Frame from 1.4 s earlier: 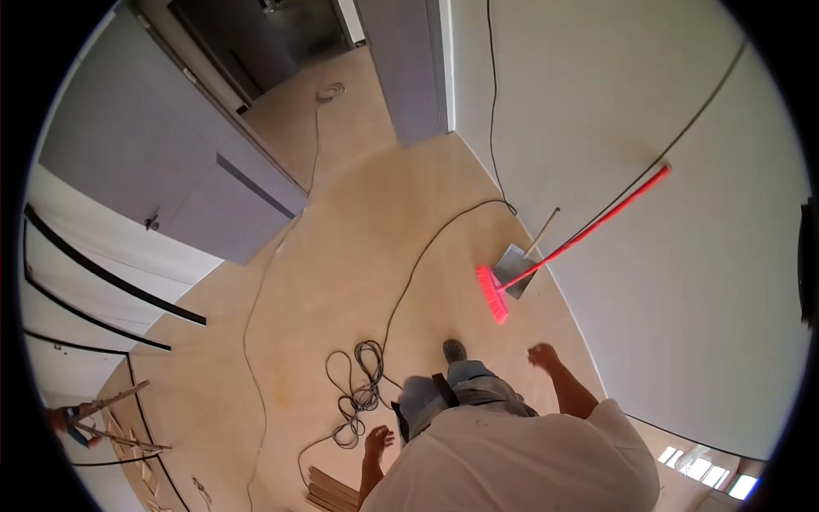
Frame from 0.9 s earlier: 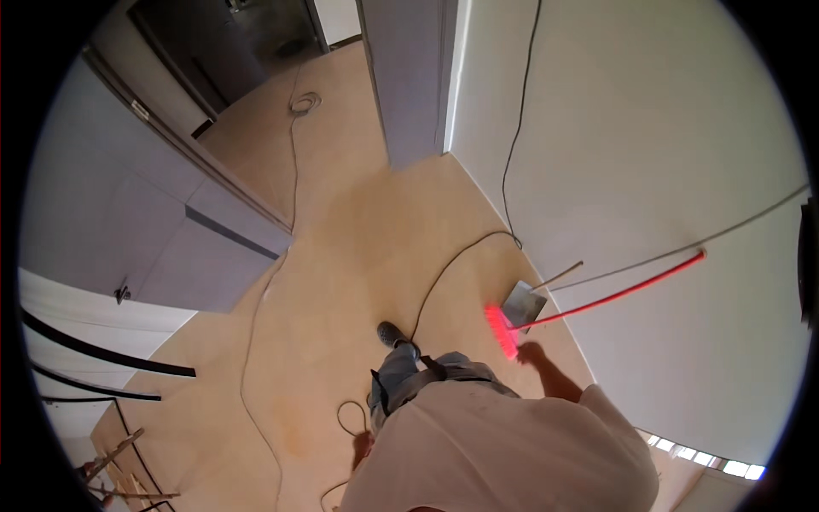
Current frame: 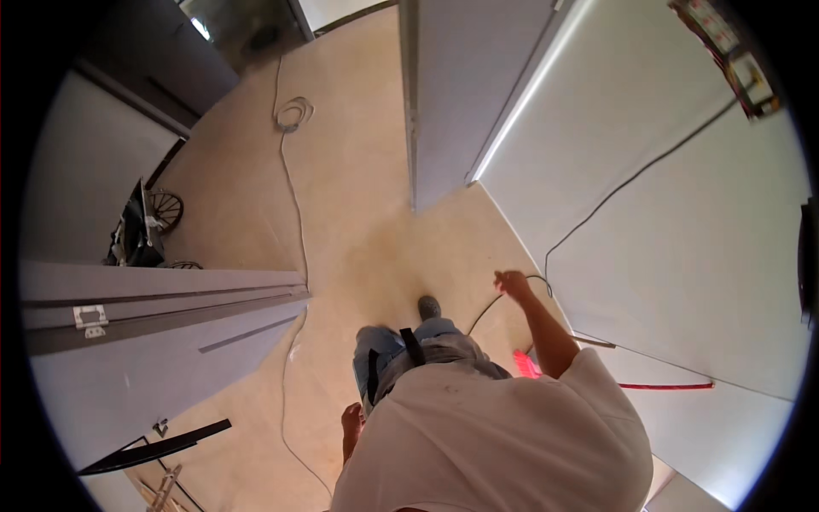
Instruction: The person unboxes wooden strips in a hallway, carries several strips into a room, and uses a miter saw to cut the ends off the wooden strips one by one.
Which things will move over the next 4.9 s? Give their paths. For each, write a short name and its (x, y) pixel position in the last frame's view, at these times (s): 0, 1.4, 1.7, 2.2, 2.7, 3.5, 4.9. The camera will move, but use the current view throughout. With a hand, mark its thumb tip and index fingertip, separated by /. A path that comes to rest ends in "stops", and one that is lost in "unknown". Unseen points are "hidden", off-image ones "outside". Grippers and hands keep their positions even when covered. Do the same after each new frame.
left hand: (359, 405)/(360, 401) (279, 159)/(279, 162) (280, 119)/(281, 122) (349, 17)/(351, 20) (357, 12)/(354, 16) outside outside
right hand: (493, 272)/(495, 285) (409, 116)/(410, 123) (438, 99)/(434, 105) (431, 70)/(427, 73) (466, 38)/(464, 39) outside outside

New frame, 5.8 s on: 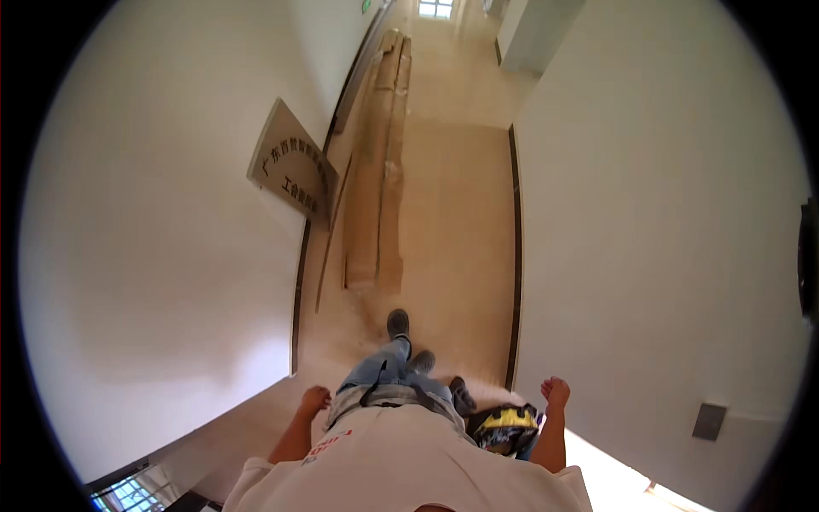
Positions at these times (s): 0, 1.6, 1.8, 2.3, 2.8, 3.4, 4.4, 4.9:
left hand: (330, 388)/(332, 391) (397, 198)/(397, 201) (399, 105)/(401, 110) (400, 93)/(396, 96) (400, 80)/(401, 87) (382, 148)/(382, 150) (392, 117)/(381, 110) (390, 122)/(373, 116)
right hand: (553, 377)/(550, 378) (539, 170)/(539, 177) (530, 146)/(533, 148) (488, 71)/(491, 76) (419, 65)/(421, 70) (382, 73)/(377, 80) (386, 90)/(379, 88) (388, 93)/(383, 93)

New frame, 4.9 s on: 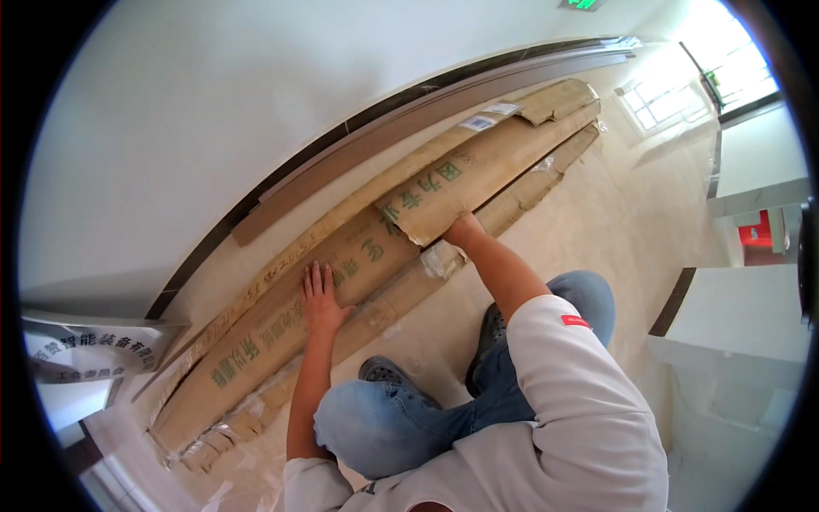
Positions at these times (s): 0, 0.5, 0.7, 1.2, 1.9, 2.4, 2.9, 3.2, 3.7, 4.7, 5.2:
bundle of long wooden strips: hidden (439, 233) (458, 236) (529, 209) (562, 196) (573, 169) (603, 158) (620, 148) (629, 151) (618, 158) (597, 154)
long cardboard box: (377, 237) (387, 226) (394, 237) (385, 255) (392, 252) (368, 254) (377, 258) (373, 255) (377, 264) (377, 266) (375, 272)
left hand: (351, 306)/(327, 264) (347, 306)/(323, 264) (347, 323)/(326, 281) (321, 309)/(314, 286) (307, 307)/(295, 291) (323, 296)/(310, 277) (344, 301)/(325, 280) (328, 308)/(307, 285) (334, 307)/(320, 284) (357, 320)/(325, 276) (351, 319)/(323, 281)
right hand: (434, 220)/(429, 206) (449, 227)/(443, 223) (457, 239)/(446, 235) (534, 196)/(526, 186) (491, 218)/(483, 214) (519, 200)/(512, 190) (523, 214)/(515, 207) (484, 229)/(474, 222) (589, 178)/(587, 175) (584, 191)/(578, 177) (577, 182)/(567, 162)

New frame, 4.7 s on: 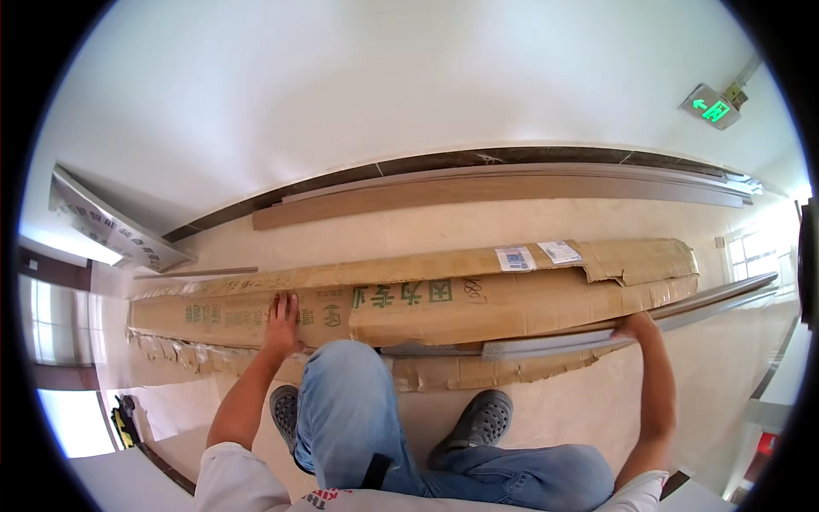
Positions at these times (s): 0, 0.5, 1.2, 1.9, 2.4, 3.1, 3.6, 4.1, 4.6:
bundle of long wooden strips: (665, 320) (624, 315) (561, 336) (552, 357) (590, 338) (607, 341) (605, 336) (598, 336) (614, 339)
left hand: (302, 347)/(291, 296) (293, 343)/(287, 298) (331, 356)/(317, 323) (365, 399)/(371, 386) (381, 386)/(388, 353) (371, 381)/(380, 352) (371, 371)/(377, 332) (372, 381)/(373, 342) (345, 424)/(346, 385)
right hand: (608, 341)/(611, 321) (582, 338)/(585, 308) (513, 337)/(517, 312) (510, 385)/(508, 371) (497, 379)/(495, 350) (482, 381)/(484, 351) (485, 368)/(480, 336) (476, 377)/(475, 340) (481, 406)/(473, 378)

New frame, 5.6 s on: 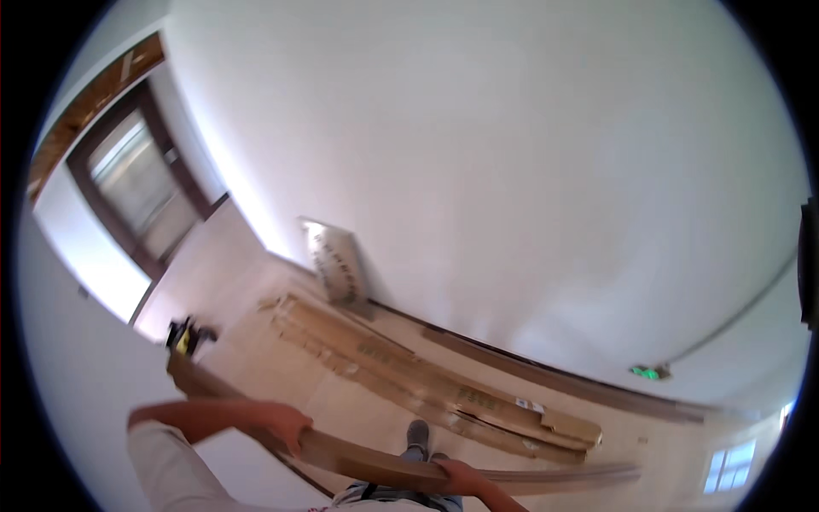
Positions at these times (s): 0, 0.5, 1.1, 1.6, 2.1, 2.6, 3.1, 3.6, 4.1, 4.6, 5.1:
bundle of long wooden strips: (442, 479) (376, 490) (258, 382) (206, 306) (169, 259) (154, 238) (178, 224) (197, 206) (212, 187) (231, 161) (245, 140)
left hand: (295, 459)/(301, 433) (209, 431)/(214, 402) (223, 377)/(227, 363) (185, 277)/(196, 276) (154, 231)/(164, 232) (140, 217)/(149, 216) (168, 191)/(173, 194) (197, 173)/(202, 178) (223, 153)/(227, 161) (243, 140)/(245, 148) (242, 155)/(242, 156)
right hand: (432, 490)/(432, 463) (448, 501)/(446, 473) (281, 424)/(292, 398) (215, 331)/(228, 311) (175, 272)/(189, 260) (163, 255)/(173, 249) (191, 246)/(199, 245) (203, 224)/(210, 226) (214, 203)/(220, 206) (229, 169)/(232, 174) (241, 140)/(243, 144)

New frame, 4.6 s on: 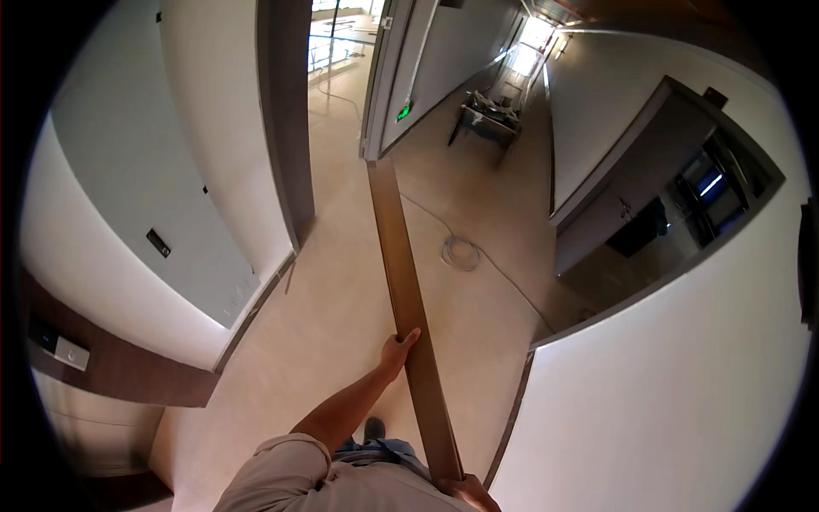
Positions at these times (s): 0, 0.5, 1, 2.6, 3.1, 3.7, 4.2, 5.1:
bundle of long wooden strips: (445, 467) (413, 319) (408, 234) (370, 102) (323, 89) (276, 77) (248, 75) (203, 75)
left hand: (419, 330)/(409, 339) (332, 286)/(335, 293) (349, 211)/(348, 220) (301, 120)/(304, 124) (254, 114)/(256, 117) (228, 109)/(230, 110) (205, 111)/(206, 113) (176, 99)/(177, 102)
right hand: (439, 483)/(445, 483) (407, 326)/(413, 339) (398, 224)/(401, 241) (367, 100)/(366, 107) (319, 86)/(320, 94) (274, 74)/(273, 81) (246, 74)/(246, 80) (200, 73)/(203, 79)

